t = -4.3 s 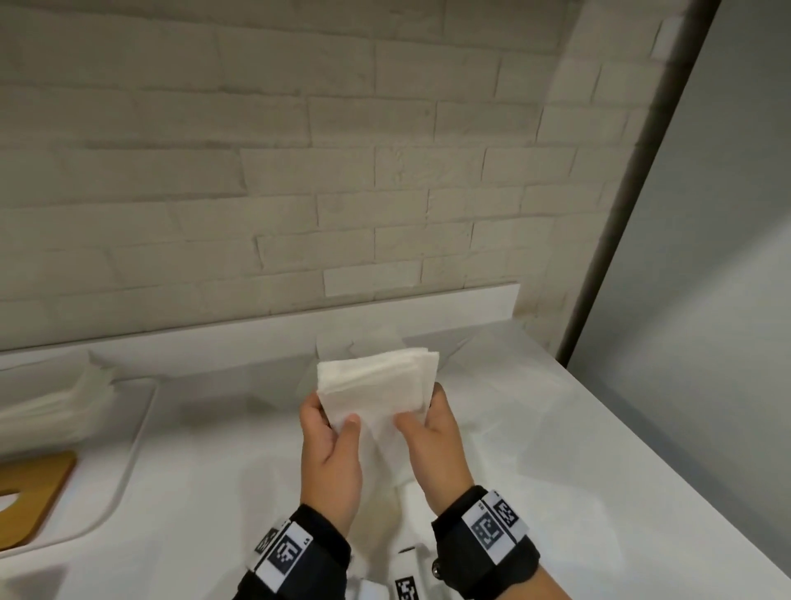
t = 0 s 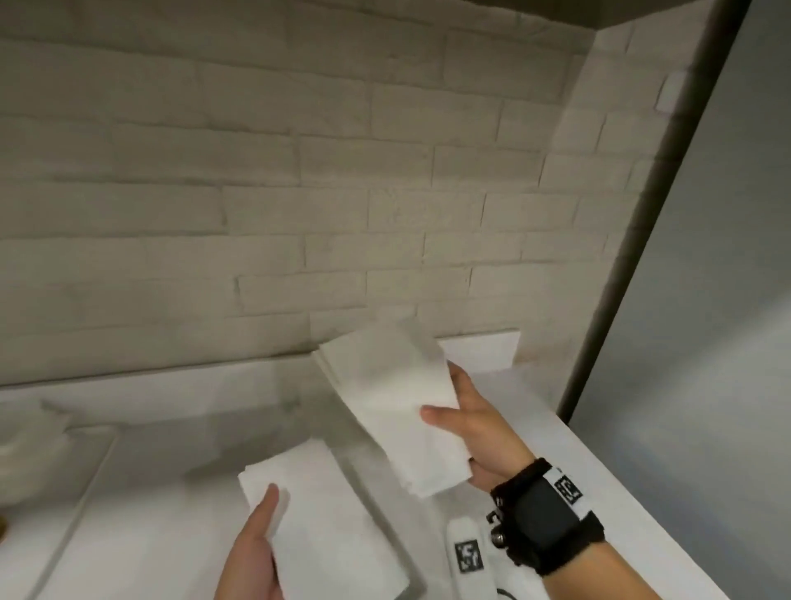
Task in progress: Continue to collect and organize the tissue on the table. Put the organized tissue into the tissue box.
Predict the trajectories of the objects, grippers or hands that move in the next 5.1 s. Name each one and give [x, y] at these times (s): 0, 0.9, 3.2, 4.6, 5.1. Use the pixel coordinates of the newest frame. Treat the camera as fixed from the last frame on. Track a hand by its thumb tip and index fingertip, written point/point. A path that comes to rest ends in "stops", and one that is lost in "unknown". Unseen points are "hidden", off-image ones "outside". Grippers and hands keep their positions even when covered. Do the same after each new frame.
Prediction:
stack of white tissues: [324, 526] [253, 539] hidden hidden hidden
left hand: [249, 520]/[303, 508] [247, 588]/[236, 551] unknown
right hand: [422, 413]/[428, 363] [259, 573]/[296, 513] unknown

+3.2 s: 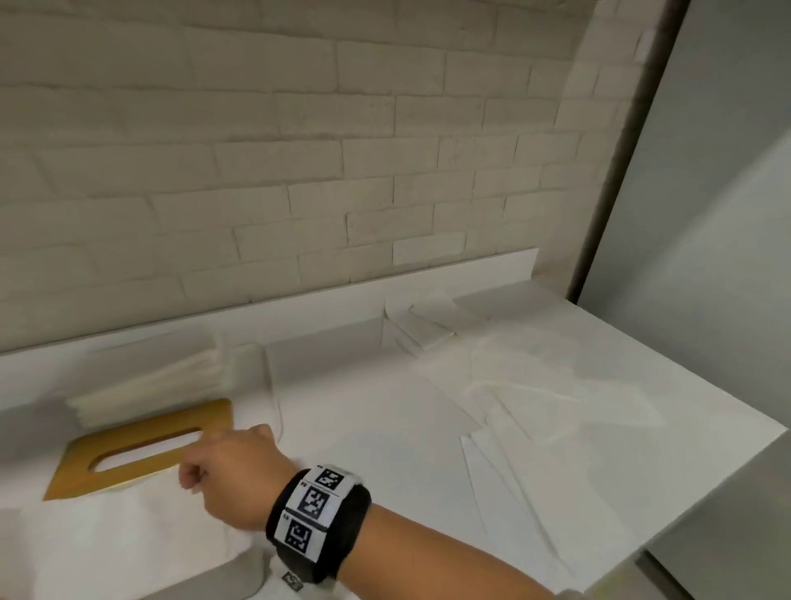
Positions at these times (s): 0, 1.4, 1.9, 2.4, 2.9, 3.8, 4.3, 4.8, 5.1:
white folded tissue: [556, 501] [275, 523] [105, 553] [105, 553] [105, 553] [105, 553] hidden hidden hidden
white folded tissue: hidden hidden [508, 500] [524, 471] [383, 464] [473, 467] [155, 497] [141, 537] [129, 544]
stack of white tissues: hidden hidden hidden hidden hidden hidden [478, 515] [478, 515] [477, 485]

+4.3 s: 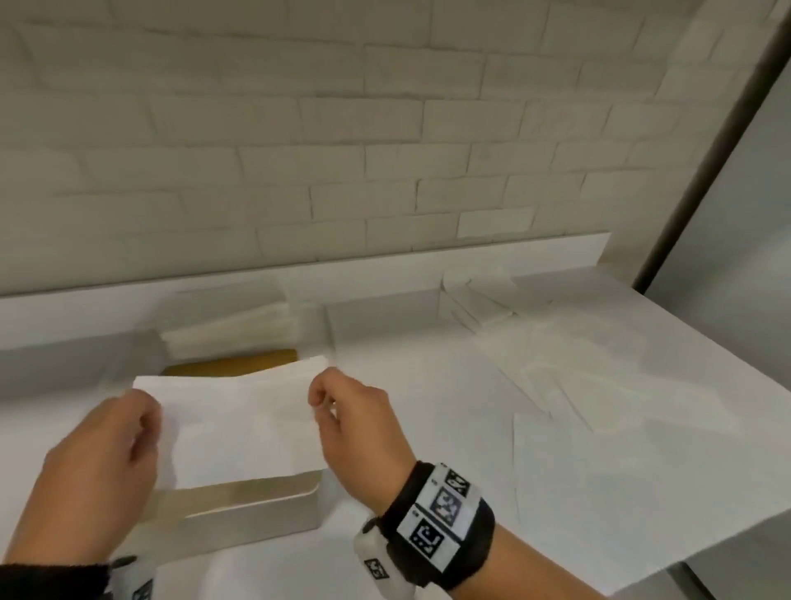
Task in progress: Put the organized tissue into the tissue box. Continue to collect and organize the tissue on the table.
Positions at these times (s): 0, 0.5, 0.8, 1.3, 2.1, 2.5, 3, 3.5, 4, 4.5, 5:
white folded tissue: [232, 427] [215, 459] [207, 466] stops
stack of white tissues: [562, 476] [562, 476] [551, 461] [526, 445] [544, 330] [540, 296] [547, 319] [590, 335] [589, 290] [569, 320] [573, 338]
left hand: [149, 440]/[157, 431] [225, 499]/[229, 503] [320, 489]/[322, 488] [533, 449]/[495, 429] [501, 358]/[510, 353] [504, 324]/[505, 314] [502, 351]/[508, 333] [505, 331]/[523, 337] [523, 332]/[519, 312] [504, 355]/[507, 337] [495, 339]/[502, 319]
right hand: [333, 407]/[312, 395] [227, 498]/[274, 499] [521, 461]/[569, 460] [510, 487]/[520, 450] [527, 309]/[534, 290] [540, 282]/[516, 271] [579, 360]/[576, 330] [532, 337]/[529, 325] [545, 341]/[542, 320] [530, 351]/[526, 342] [524, 349]/[521, 320]

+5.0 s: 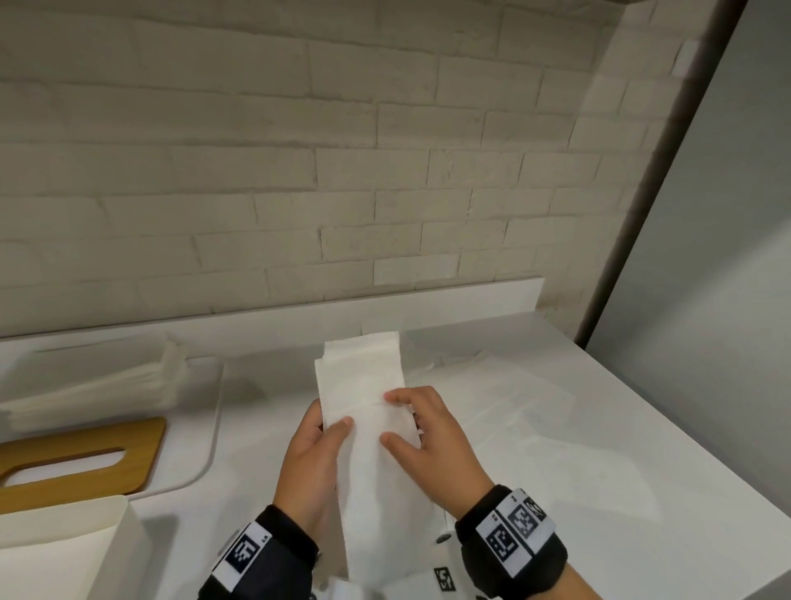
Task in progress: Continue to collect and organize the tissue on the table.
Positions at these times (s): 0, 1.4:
stack of white tissues: [373, 445] [365, 419]
left hand: [350, 420]/[358, 396] [336, 435]/[339, 423]

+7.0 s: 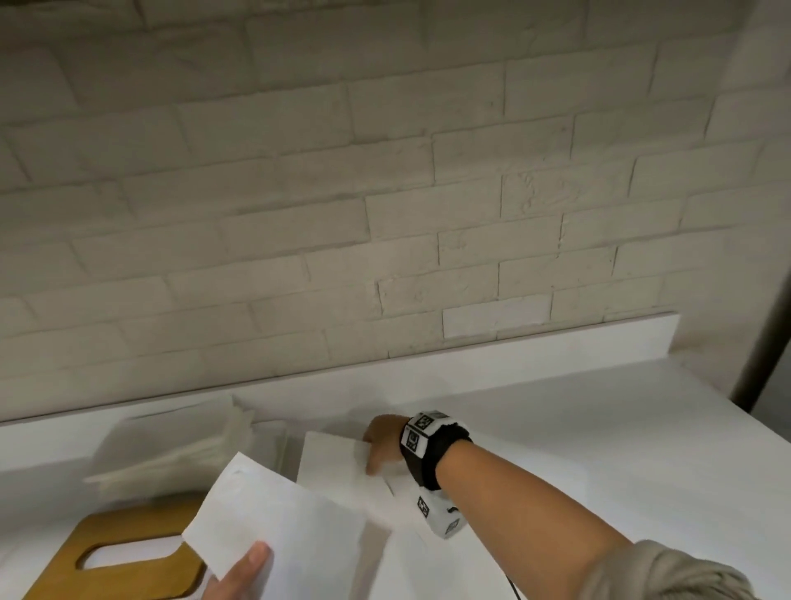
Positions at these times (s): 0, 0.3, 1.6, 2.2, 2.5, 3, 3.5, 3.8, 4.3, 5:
stack of white tissues: hidden [288, 521] outside outside outside outside outside outside [478, 539] [496, 545]
right hand: [359, 470]/[369, 449] [339, 410]/[333, 406] [337, 507]/[334, 490] outside outside outside/[491, 590] [489, 514]/[513, 496] [450, 486]/[459, 480] [507, 554]/[505, 522] [500, 595]/[496, 520]

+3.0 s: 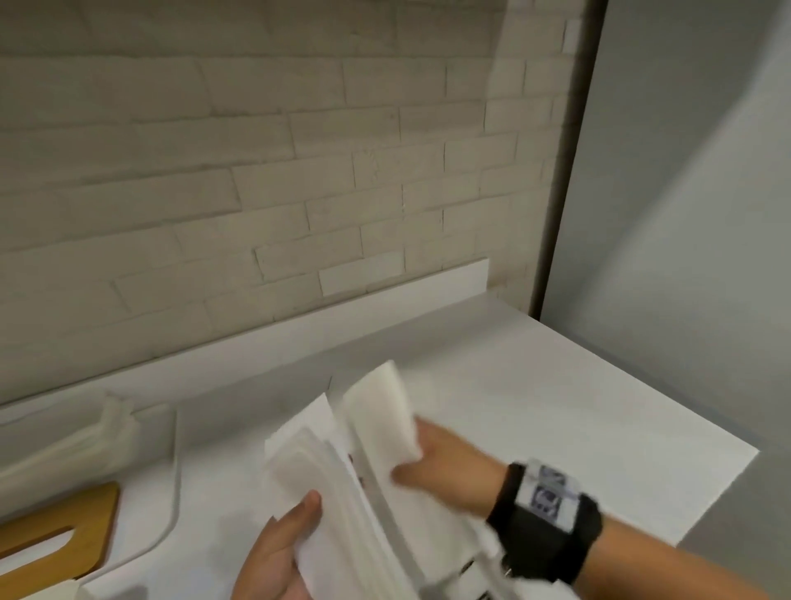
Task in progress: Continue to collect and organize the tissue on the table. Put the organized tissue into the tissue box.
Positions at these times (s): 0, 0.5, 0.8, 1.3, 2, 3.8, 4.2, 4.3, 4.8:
stack of white tissues: [336, 513] [261, 509] [270, 507] [363, 384] [376, 396] outside outside outside outside
left hand: [336, 490]/[350, 460] [278, 519]/[269, 492] [274, 535]/[291, 488] [362, 400]/[326, 373] [391, 423]/[361, 386] outside unknown
right hand: [393, 479]/[379, 435] [376, 415]/[392, 401] [343, 387]/[349, 379] [385, 403]/[381, 385] [385, 437]/[379, 401] outside outside unknown

